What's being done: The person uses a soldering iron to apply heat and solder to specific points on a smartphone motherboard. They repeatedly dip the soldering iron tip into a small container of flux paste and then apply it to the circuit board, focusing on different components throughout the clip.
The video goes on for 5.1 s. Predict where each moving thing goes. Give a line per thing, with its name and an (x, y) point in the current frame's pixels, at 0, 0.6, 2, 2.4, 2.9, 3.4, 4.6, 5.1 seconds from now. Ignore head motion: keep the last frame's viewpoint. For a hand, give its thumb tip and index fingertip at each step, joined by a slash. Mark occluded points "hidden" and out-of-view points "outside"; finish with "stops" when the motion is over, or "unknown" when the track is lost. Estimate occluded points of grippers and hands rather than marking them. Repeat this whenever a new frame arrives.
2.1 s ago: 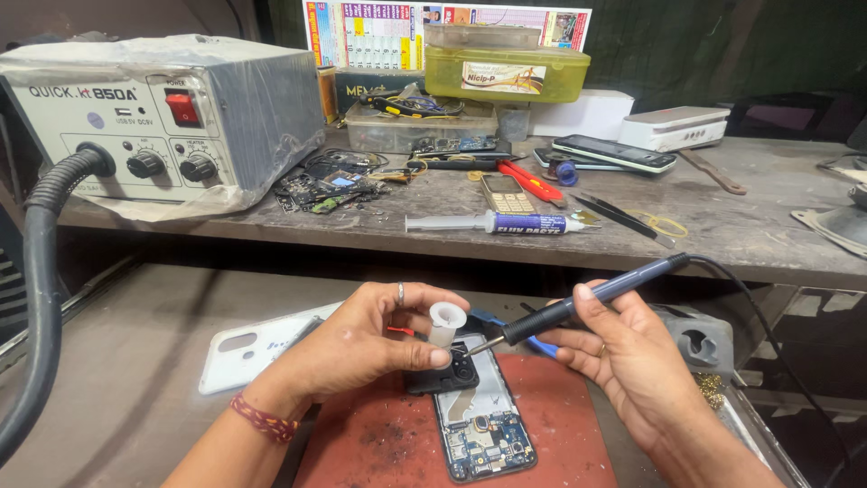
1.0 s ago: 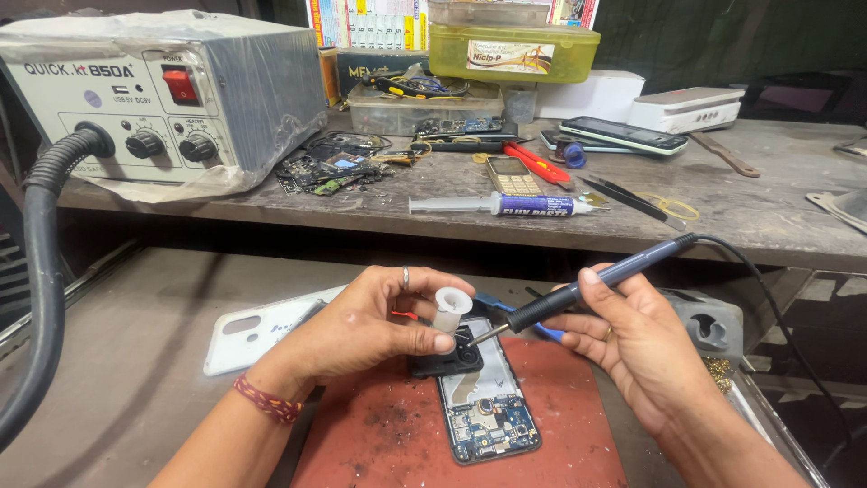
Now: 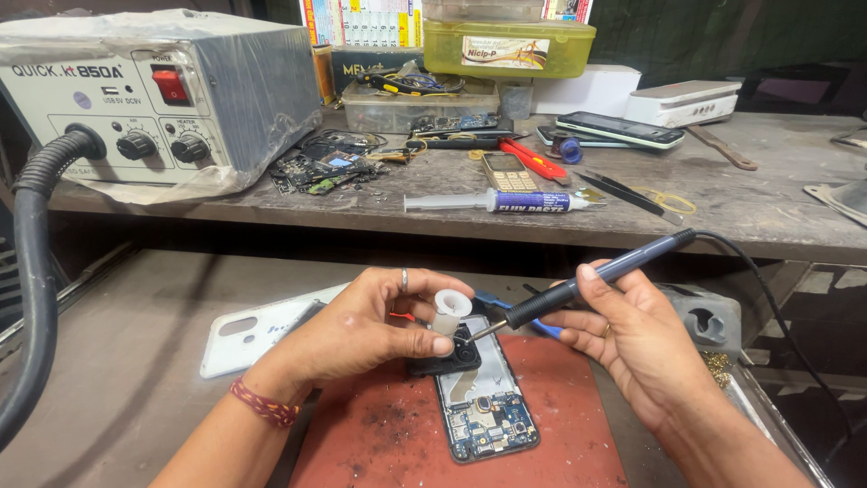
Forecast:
blue-grey soldering iron: (585, 282) (586, 281) (630, 182) (641, 205) (589, 251) (546, 266) (526, 290) (525, 294)
small white plastic solder spool: (448, 314) (451, 314) (422, 147) (422, 170) stops
left hand: (451, 351)/(469, 301) (451, 351)/(469, 302) (415, 152)/(426, 108) (423, 172)/(431, 121) (433, 317)/(451, 298) (435, 389)/(459, 354) (439, 407)/(447, 393) (439, 411)/(444, 395)
right hand: (589, 268)/(585, 279) (589, 267)/(584, 279) (638, 154)/(612, 167) (644, 190)/(625, 201) (578, 241)/(574, 247) (535, 264)/(533, 262) (519, 283)/(516, 286) (519, 286)/(517, 287)

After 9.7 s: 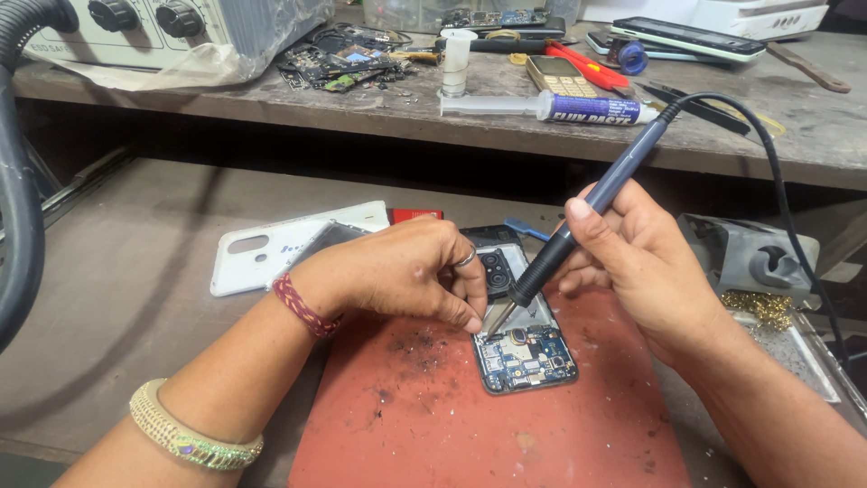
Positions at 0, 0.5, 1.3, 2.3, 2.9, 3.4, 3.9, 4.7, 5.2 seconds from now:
right hand: (578, 205)/(571, 213) (577, 206)/(569, 212) (575, 208)/(570, 211) (574, 208)/(570, 212) (576, 210)/(568, 215) (576, 210)/(567, 215) (575, 210)/(569, 215) (566, 218)/(568, 209) (568, 217)/(563, 212)

